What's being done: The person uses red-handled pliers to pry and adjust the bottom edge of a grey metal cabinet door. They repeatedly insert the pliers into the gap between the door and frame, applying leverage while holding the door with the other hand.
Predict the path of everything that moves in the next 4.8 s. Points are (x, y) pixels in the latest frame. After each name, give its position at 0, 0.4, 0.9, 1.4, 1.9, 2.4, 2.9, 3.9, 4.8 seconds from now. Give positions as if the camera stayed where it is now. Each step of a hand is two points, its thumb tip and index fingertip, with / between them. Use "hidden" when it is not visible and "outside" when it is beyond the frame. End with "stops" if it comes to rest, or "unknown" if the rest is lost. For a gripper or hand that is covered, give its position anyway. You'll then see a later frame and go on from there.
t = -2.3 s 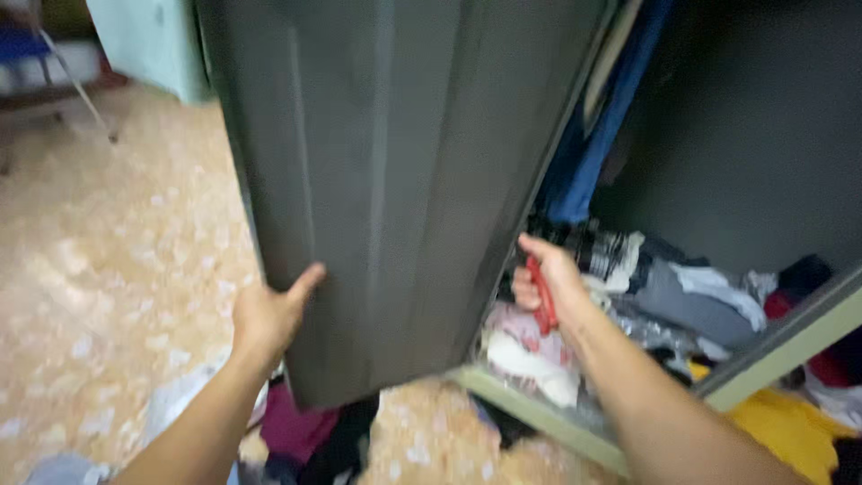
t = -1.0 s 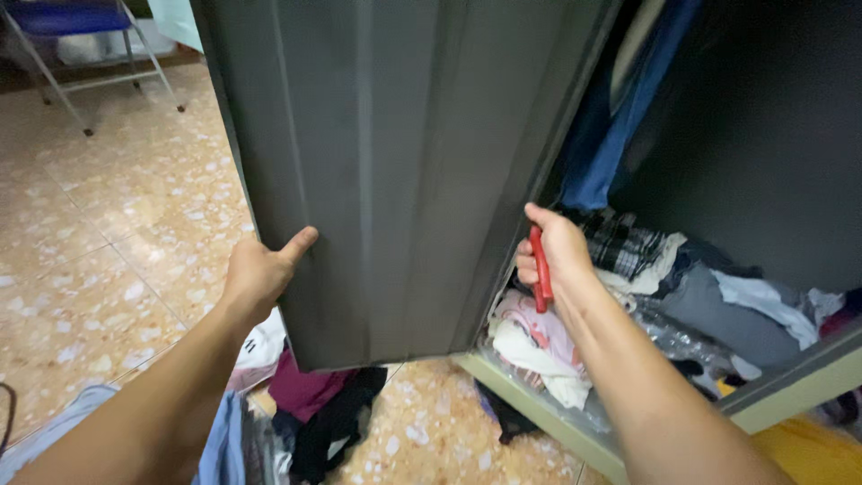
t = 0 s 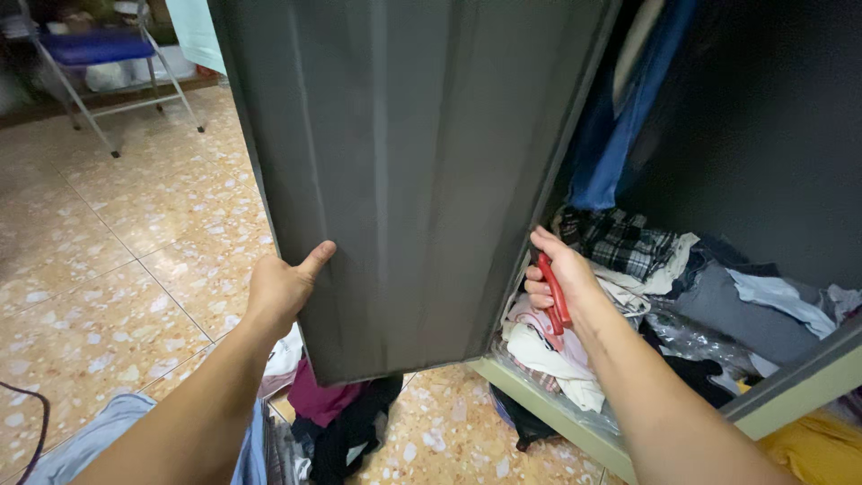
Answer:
red-handled pliers: (550, 279) (555, 286) (543, 278) (551, 286) (547, 288) (542, 298) (543, 304) (542, 312) (533, 313)
grey metal cabinet door: (407, 162) (405, 166) (415, 170) (406, 171) (413, 173) (401, 172) (399, 188) stops
left hand: (334, 248)/(305, 289) (329, 243)/(307, 279) (340, 251)/(315, 287) (332, 247)/(305, 284) (339, 251)/(318, 275) (325, 247)/(302, 280) (323, 247)/(302, 284) (325, 250)/(302, 288) (325, 252)/(300, 293)
right hand: (534, 238)/(534, 225) (542, 238)/(536, 235) (543, 231)/(546, 247) (537, 242)/(531, 233) (540, 239)/(542, 234) (534, 252)/(529, 250) (532, 256)/(531, 250) (531, 267)/(527, 253) (523, 274)/(518, 259)

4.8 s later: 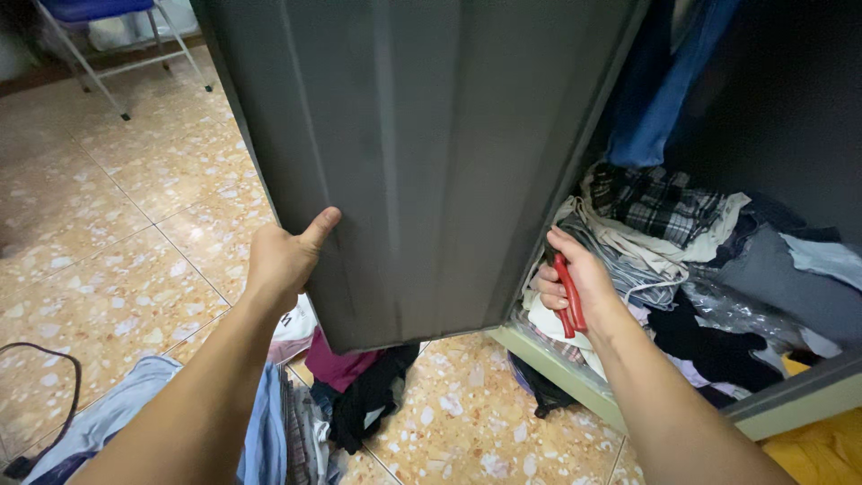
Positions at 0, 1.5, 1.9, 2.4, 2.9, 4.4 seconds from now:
red-handled pliers: (562, 280) (559, 289) (552, 291) (567, 296) (559, 297) (546, 303)
left hand: (337, 213)/(312, 257) (343, 247)/(331, 248) (349, 251)/(335, 261) (347, 251)/(329, 256) (346, 250)/(329, 266) (344, 251)/(321, 277)
right hand: (553, 237)/(546, 222) (548, 243)/(542, 226) (549, 240)/(552, 232) (558, 252)/(552, 239) (548, 254)/(545, 239) (539, 261)/(536, 248)

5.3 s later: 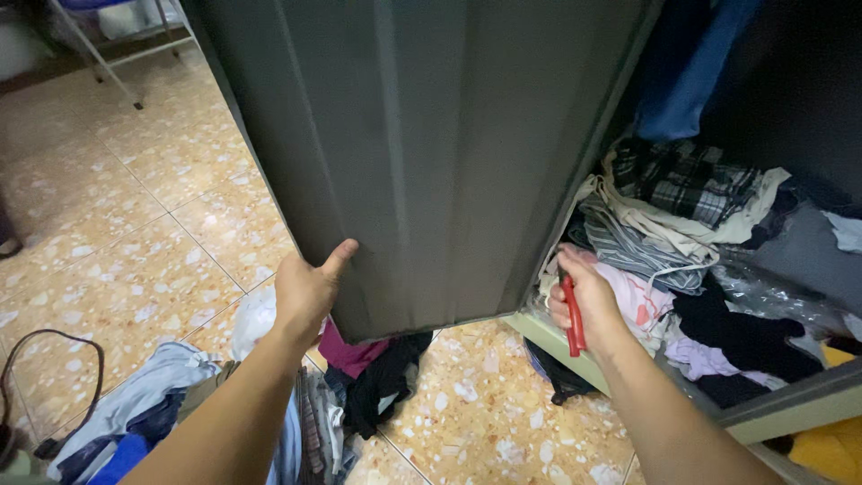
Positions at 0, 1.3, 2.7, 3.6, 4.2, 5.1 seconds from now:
red-handled pliers: (570, 302) (541, 305) (553, 314) (555, 322) (543, 315) (529, 321)
grey metal cabinet door: (420, 135) (418, 154) (411, 163) (417, 176) (409, 179) (413, 189)
left hand: (354, 245)/(336, 255) (355, 251)/(335, 266) (352, 252)/(334, 260) (350, 248)/(330, 284) (353, 254)/(336, 270) (361, 261)/(346, 279)
right hand: (560, 254)/(556, 245) (545, 255)/(550, 247) (551, 271)/(552, 256) (547, 277)/(537, 271) (542, 271)/(540, 271) (538, 274)/(543, 270)

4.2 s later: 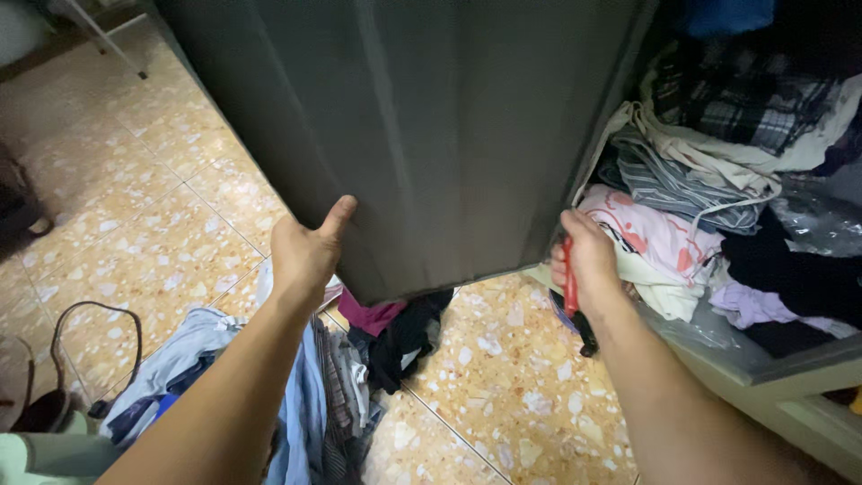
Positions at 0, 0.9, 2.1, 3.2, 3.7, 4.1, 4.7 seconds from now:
red-handled pliers: (568, 264) (553, 272) (541, 278) (560, 292) (571, 295) (571, 295) (549, 290)
grey metal cabinet door: (411, 115) (416, 126) (417, 127) (424, 139) (425, 145) (423, 149) (418, 153)
left hand: (354, 202)/(339, 222) (362, 209)/(349, 231) (364, 223)/(354, 228) (374, 242)/(358, 242) (375, 246)/(359, 241) stops
right hand: (568, 216)/(565, 217) (563, 220)/(569, 215) (558, 221)/(564, 218) (560, 239)/(565, 234) (566, 253)/(561, 241) (564, 255)/(561, 240) (559, 241)/(564, 232)

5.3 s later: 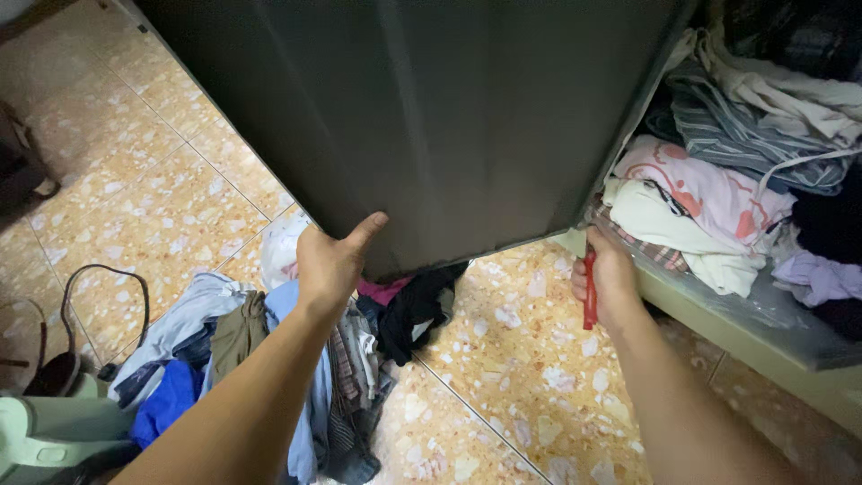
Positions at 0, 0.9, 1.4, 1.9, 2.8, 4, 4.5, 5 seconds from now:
red-handled pliers: (590, 272) (577, 268) (575, 275) (589, 277) (554, 271) (574, 257) (578, 247) (600, 295)
grey metal cabinet door: (431, 101) (430, 121) (436, 127) (439, 139) (432, 141) (435, 127) (432, 138) (435, 142)
right hand: (590, 226)/(582, 234) (582, 215)/(581, 217) (584, 225)/(581, 221) (584, 235)/(586, 217) (578, 216)/(588, 211) (581, 210)/(586, 196) (588, 192)/(586, 190) (594, 251)/(590, 256)

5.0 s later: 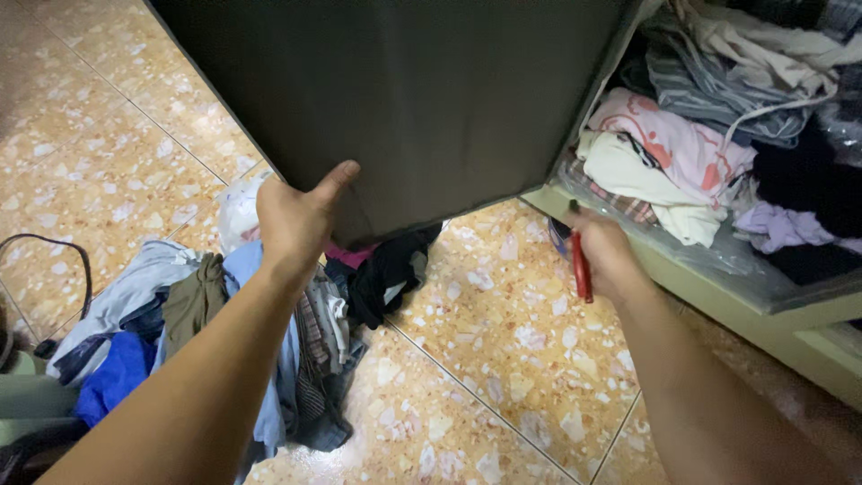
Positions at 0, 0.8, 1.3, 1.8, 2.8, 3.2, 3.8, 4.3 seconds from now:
red-handled pliers: (578, 252) (552, 253) (542, 240) (547, 218) (552, 208) stops
grey metal cabinet door: (401, 84) (417, 143) (420, 178) (427, 187) (425, 208) (428, 207) (427, 209) (433, 202)
left hand: (354, 169)/(335, 171) (360, 164)/(342, 154) (364, 175)/(349, 165) (369, 181)/(355, 172) (374, 179)/(358, 178) (378, 183)/(364, 179) (380, 183)/(364, 179) (385, 182)/(367, 176)
right hand: (571, 207)/(567, 214) (546, 239)/(545, 233) (537, 227)/(532, 231) (541, 248)/(531, 231) (544, 234)/(536, 218) (541, 224)/(537, 218) (540, 215)/(537, 202) (543, 217)/(535, 210)

